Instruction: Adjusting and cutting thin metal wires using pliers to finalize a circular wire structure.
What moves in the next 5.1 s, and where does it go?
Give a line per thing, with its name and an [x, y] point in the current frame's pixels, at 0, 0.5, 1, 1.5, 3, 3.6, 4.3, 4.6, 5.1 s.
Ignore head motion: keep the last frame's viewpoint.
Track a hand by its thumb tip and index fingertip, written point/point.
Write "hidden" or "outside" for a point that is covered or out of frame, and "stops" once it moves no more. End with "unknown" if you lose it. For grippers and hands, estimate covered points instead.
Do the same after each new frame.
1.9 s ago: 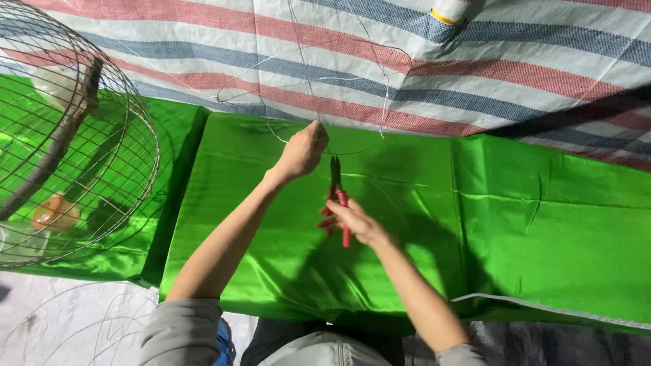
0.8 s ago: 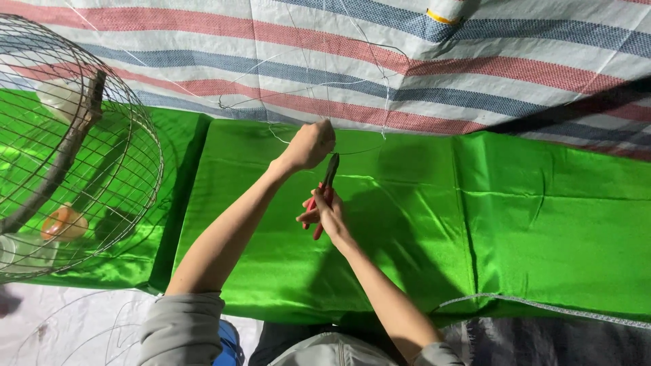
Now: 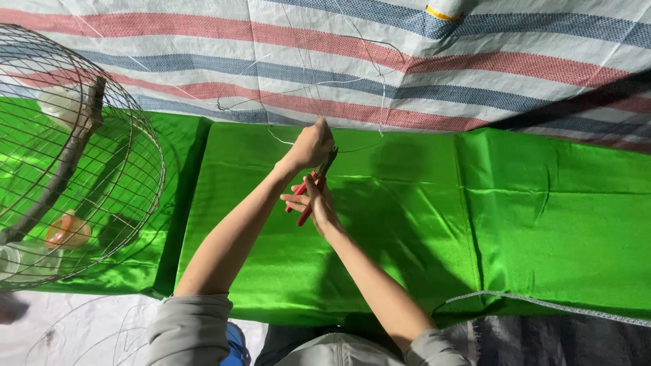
red-handled pliers: [316, 183] [317, 181] [318, 181] [316, 182] [308, 187] [305, 191] stops
left hand: [330, 141]/[330, 138] [331, 141]/[330, 138] [331, 143]/[331, 142] [330, 143]/[330, 141] [322, 148]/[324, 146] [319, 153]/[320, 151] [323, 148]/[315, 159] [321, 152]/[314, 161] [320, 156]/[313, 163]
right hand: [307, 174]/[305, 177] [308, 172]/[306, 174] [312, 172]/[303, 174] [308, 175]/[302, 176] [295, 191]/[297, 181] [294, 195]/[293, 186] [293, 195]/[294, 184] [292, 198]/[289, 186] [293, 201]/[290, 191]

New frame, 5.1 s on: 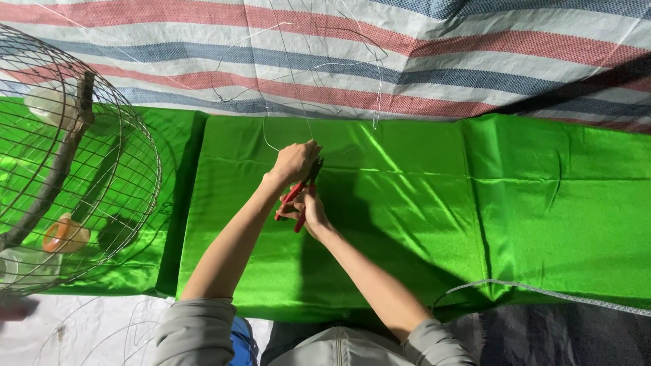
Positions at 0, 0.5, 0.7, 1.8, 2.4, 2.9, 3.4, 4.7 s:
right hand: [293, 196]/[290, 185] [294, 199]/[288, 188] [292, 201]/[286, 188] [295, 200]/[292, 188] [297, 208]/[289, 192] [304, 206]/[295, 196] [303, 206]/[293, 194] [293, 200]/[291, 195]

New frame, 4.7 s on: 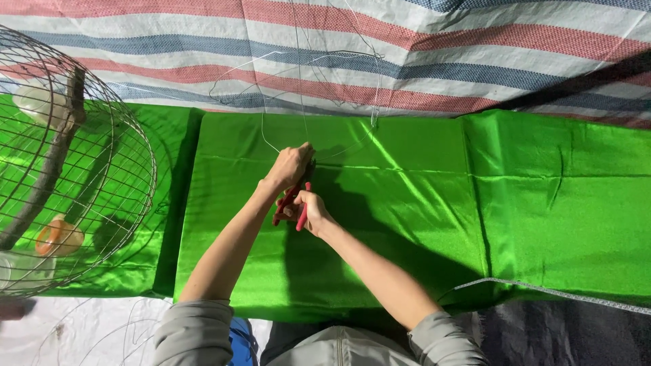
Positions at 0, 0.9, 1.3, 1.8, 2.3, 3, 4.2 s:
left hand: [313, 155]/[311, 156] [314, 156]/[313, 157] [313, 155]/[312, 155] [312, 151]/[309, 153] [316, 150]/[312, 151] [315, 137]/[312, 143] [318, 145]/[313, 148]
right hand: [291, 198]/[289, 192] [288, 197]/[288, 196] [290, 202]/[288, 199] [286, 196]/[280, 193] [281, 191]/[274, 192] [296, 196]/[281, 180] [292, 187]/[289, 182]

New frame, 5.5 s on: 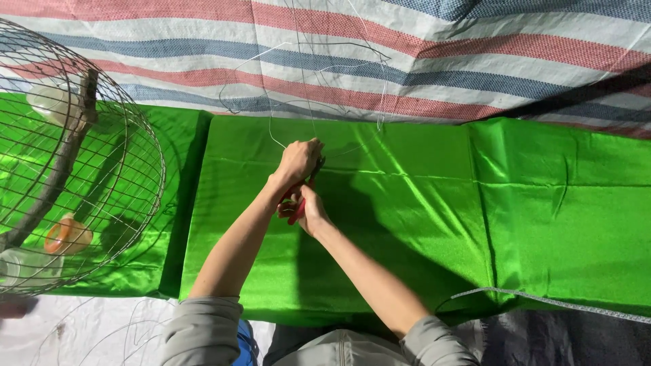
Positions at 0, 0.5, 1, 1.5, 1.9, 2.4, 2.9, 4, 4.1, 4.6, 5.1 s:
right hand: [294, 187]/[290, 191] [294, 185]/[284, 193] [290, 188]/[290, 178] [287, 185]/[279, 181] [293, 192]/[291, 192] [298, 188]/[297, 186] [297, 187]/[294, 186] [296, 189]/[287, 192] [288, 190]/[283, 192] [292, 190]/[288, 192] [292, 192]/[288, 197]

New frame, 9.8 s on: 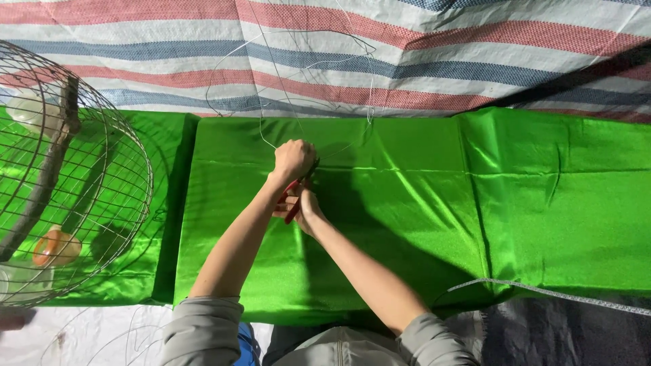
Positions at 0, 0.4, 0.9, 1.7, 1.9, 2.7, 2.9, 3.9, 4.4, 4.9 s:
right hand: [288, 186]/[280, 188] [288, 186]/[278, 187] [288, 184]/[282, 188] [292, 183]/[285, 186] [291, 185]/[286, 187] [291, 185]/[287, 187] [294, 185]/[290, 188] [299, 187]/[294, 189] [294, 195]/[281, 184] [292, 192]/[285, 188]

